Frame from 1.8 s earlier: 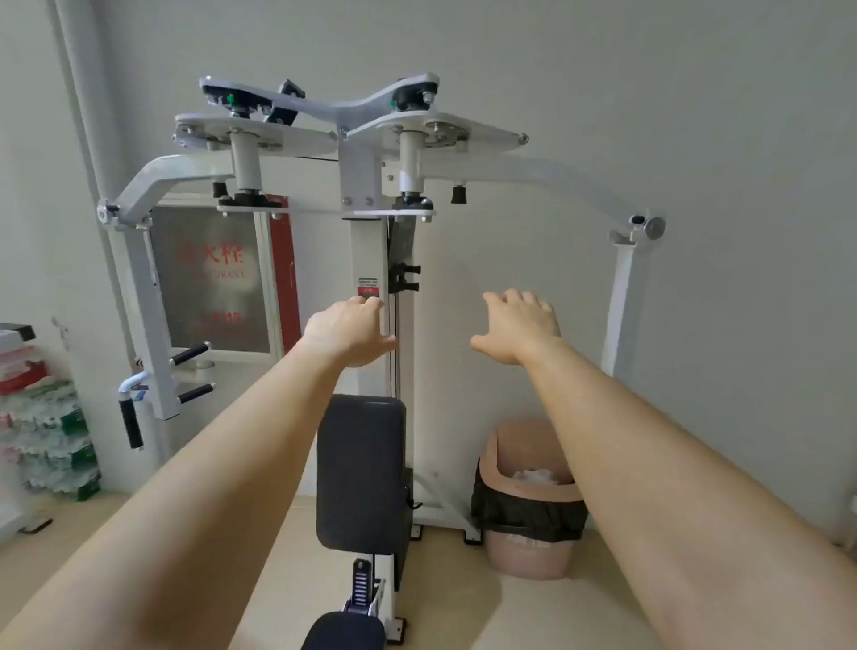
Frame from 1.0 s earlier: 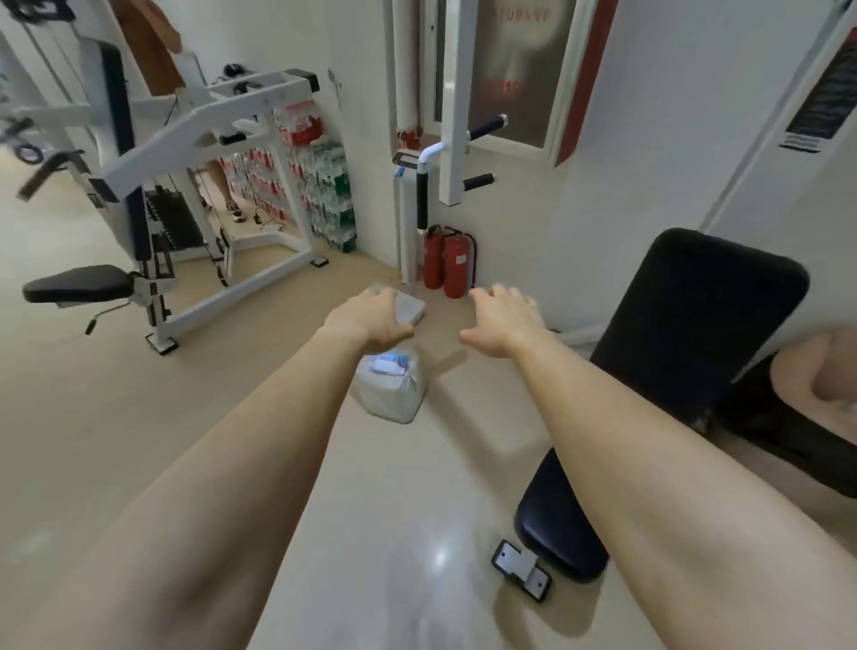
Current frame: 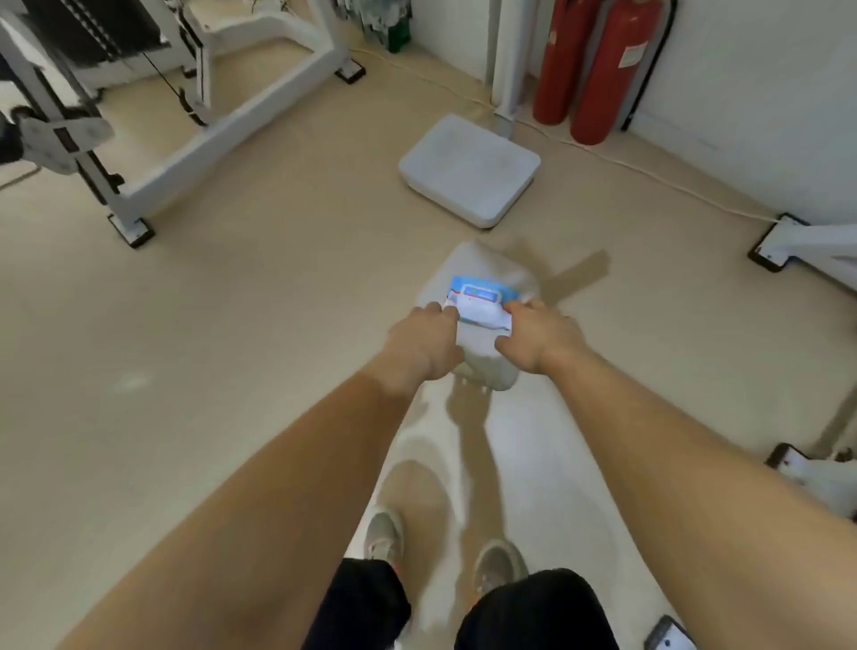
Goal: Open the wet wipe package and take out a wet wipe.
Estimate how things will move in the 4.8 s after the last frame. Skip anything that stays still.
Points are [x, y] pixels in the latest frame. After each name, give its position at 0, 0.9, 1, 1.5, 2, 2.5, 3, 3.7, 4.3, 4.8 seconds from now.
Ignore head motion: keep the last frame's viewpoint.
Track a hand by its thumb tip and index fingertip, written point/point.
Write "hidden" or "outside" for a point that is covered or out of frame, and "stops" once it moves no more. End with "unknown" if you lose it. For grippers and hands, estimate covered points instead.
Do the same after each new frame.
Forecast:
left hand: [457, 345]/[448, 313] [480, 280]/[479, 283] [482, 270]/[475, 264] [483, 300]/[479, 297] [488, 294]/[491, 296] [468, 286]/[469, 291] [455, 293]/[459, 297] stops
right hand: [501, 338]/[509, 310] [486, 316]/[498, 299] [486, 316]/[499, 300] [497, 309]/[497, 298] [500, 308]/[499, 302] [502, 311]/[494, 294] [484, 297]/[482, 296] [478, 296]/[478, 299] [471, 295]/[474, 300] [486, 304]/[483, 302]

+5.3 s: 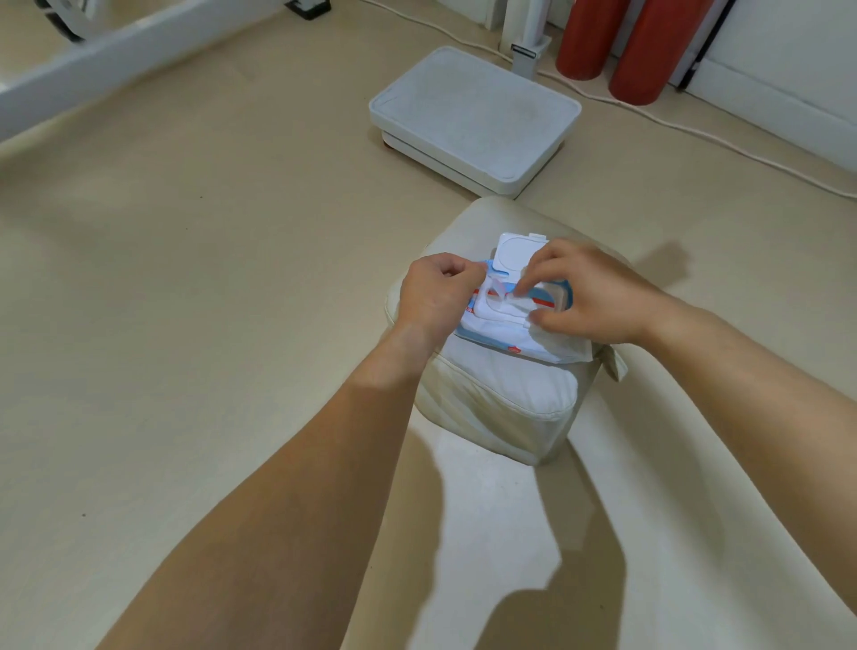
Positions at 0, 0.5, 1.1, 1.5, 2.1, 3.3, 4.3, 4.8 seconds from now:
white wet wipe: hidden hidden [520, 293] [533, 279] [537, 279] [518, 288] [561, 265] [582, 254]
left hand: [478, 272]/[481, 286] [481, 271]/[484, 285] [477, 271]/[479, 285] [488, 279]/[493, 265] [522, 273]/[520, 280] [502, 278]/[504, 280] [532, 283]/[501, 311] [516, 284]/[501, 307]
right hand: [535, 319]/[515, 295] [534, 291]/[539, 296] [538, 292]/[528, 283] [552, 278]/[548, 261] [548, 278]/[542, 263] [538, 278]/[529, 278] [598, 229]/[601, 222] [671, 180]/[687, 172]

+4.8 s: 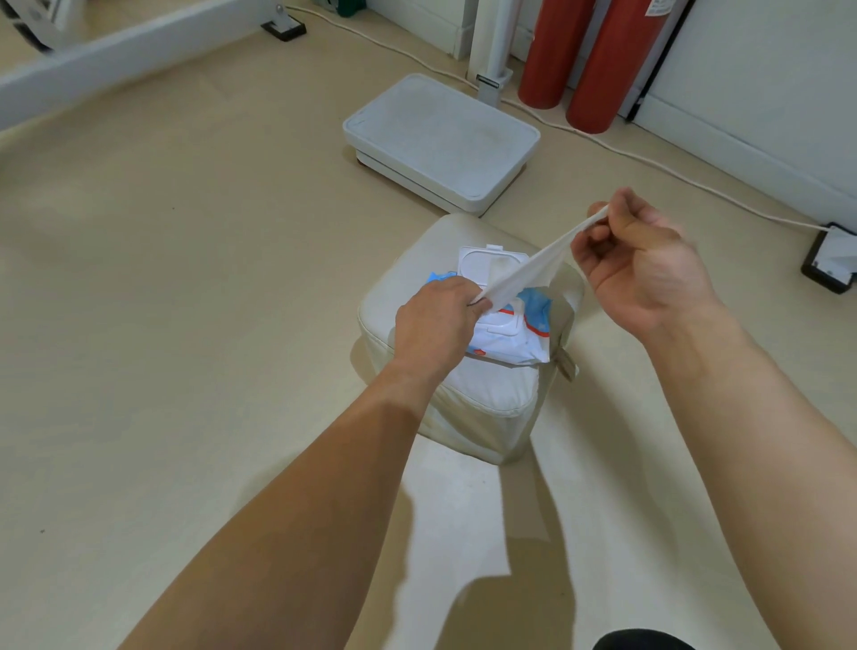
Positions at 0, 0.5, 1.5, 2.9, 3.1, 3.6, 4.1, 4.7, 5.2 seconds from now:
blue and white wet wipe package: [493, 319] [494, 320] [491, 324] [490, 317] [487, 319] [481, 316] [481, 338] [489, 336] [488, 340]
white wet wipe: [532, 265] [519, 278] [520, 280] [607, 273] [584, 355] [549, 395] [533, 371] [531, 385] [540, 387]
left hand: [478, 293]/[465, 313] [490, 262]/[486, 297] [478, 287]/[471, 298] [478, 303]/[478, 310] [478, 305]/[479, 301] [451, 321]/[467, 292] [456, 326]/[476, 303] [476, 326]/[478, 326] [471, 340]/[483, 334]
right hand: [602, 203]/[614, 197] [564, 289]/[543, 259] [557, 274]/[556, 261] [637, 226]/[642, 222] [538, 287]/[524, 298] [487, 341]/[470, 312] [490, 338]/[494, 341] [509, 340]/[494, 330] [499, 348]/[479, 334]

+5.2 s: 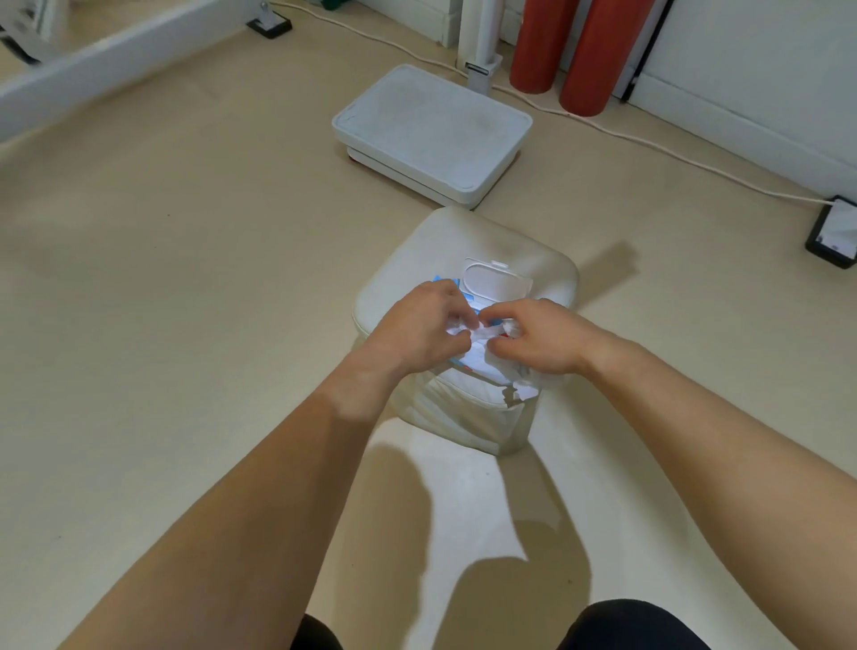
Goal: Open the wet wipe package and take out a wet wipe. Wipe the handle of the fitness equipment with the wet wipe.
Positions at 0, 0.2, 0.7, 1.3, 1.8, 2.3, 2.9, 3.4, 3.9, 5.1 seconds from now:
blue and white wet wipe package: [482, 334] [479, 335] [486, 339] [478, 335] [477, 337] [478, 334] [492, 338] [491, 336] [492, 335] [475, 282]
white wet wipe: [536, 379] [535, 374] [521, 377] [515, 390] [523, 396] [529, 384] [538, 386] [544, 421] [524, 413] hidden
left hand: [465, 335]/[477, 328] [461, 333]/[474, 325] [480, 339]/[476, 328] [463, 327]/[462, 314] [458, 319]/[459, 316] [462, 312]/[463, 303] [473, 341]/[491, 333] [470, 306]/[484, 257] [475, 338]/[473, 326] unknown
right hand: [493, 342]/[472, 328] [490, 332]/[473, 327] [499, 338]/[482, 330] [488, 323]/[481, 308] [495, 343]/[462, 326] [494, 331]/[483, 313] [535, 345]/[515, 319] [522, 364]/[496, 336] [501, 345]/[522, 376] unknown

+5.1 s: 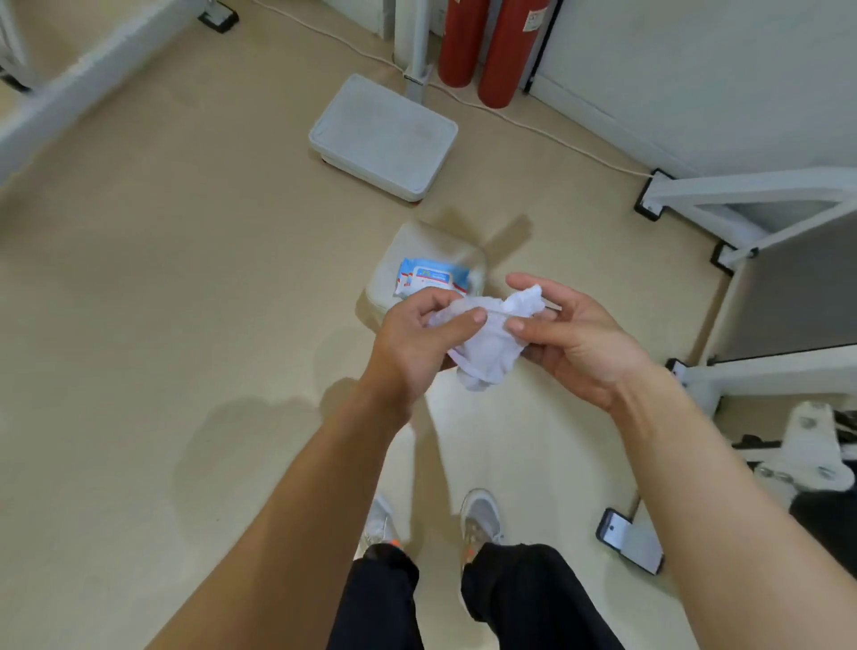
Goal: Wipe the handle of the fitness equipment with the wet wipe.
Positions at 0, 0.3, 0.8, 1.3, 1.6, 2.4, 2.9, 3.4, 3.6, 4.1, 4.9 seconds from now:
white wet wipe: [487, 336] [667, 387] hidden hidden hidden outside outside hidden hidden outside hidden
left hand: [483, 322]/[469, 322] [682, 340]/[619, 332] unknown
right hand: [510, 330]/[503, 285] [809, 356]/[672, 323] unknown

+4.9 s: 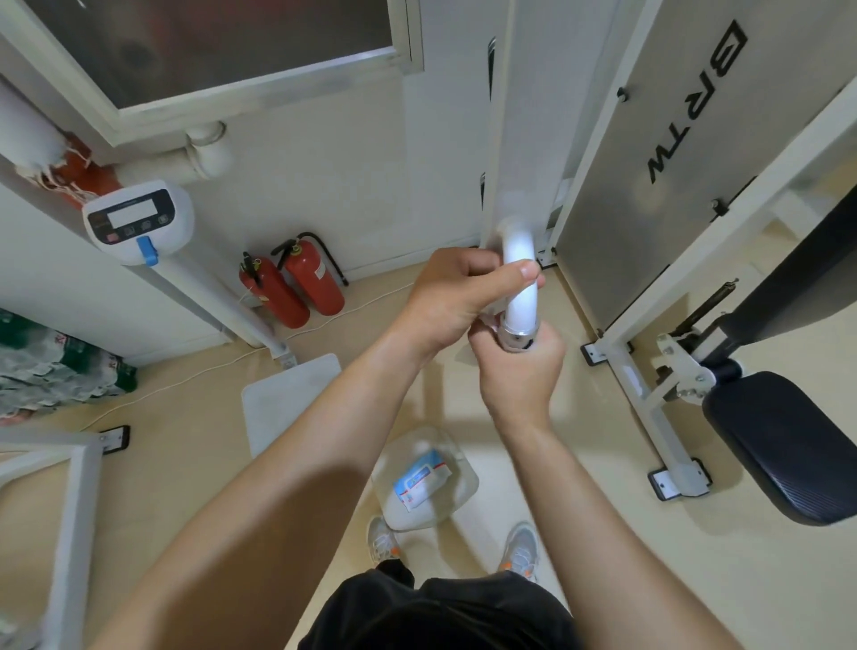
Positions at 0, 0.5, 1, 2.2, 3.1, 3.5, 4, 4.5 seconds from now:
white wet wipe: [485, 331] [485, 376] [473, 390] [466, 382] [478, 378] [491, 379] [475, 387] [477, 392]
left hand: [526, 270]/[528, 290] [527, 268]/[532, 285] [517, 261]/[524, 282] [527, 259]/[544, 289] [537, 267]/[531, 303] [548, 263]/[543, 305] [529, 267]/[537, 303] [532, 276]/[545, 314]
right hand: [477, 322]/[502, 342] [473, 358]/[499, 362] [465, 385]/[482, 385] [468, 364]/[477, 377] [481, 341]/[499, 358] [491, 364]/[504, 382] [474, 370]/[490, 387] [473, 369]/[489, 387]

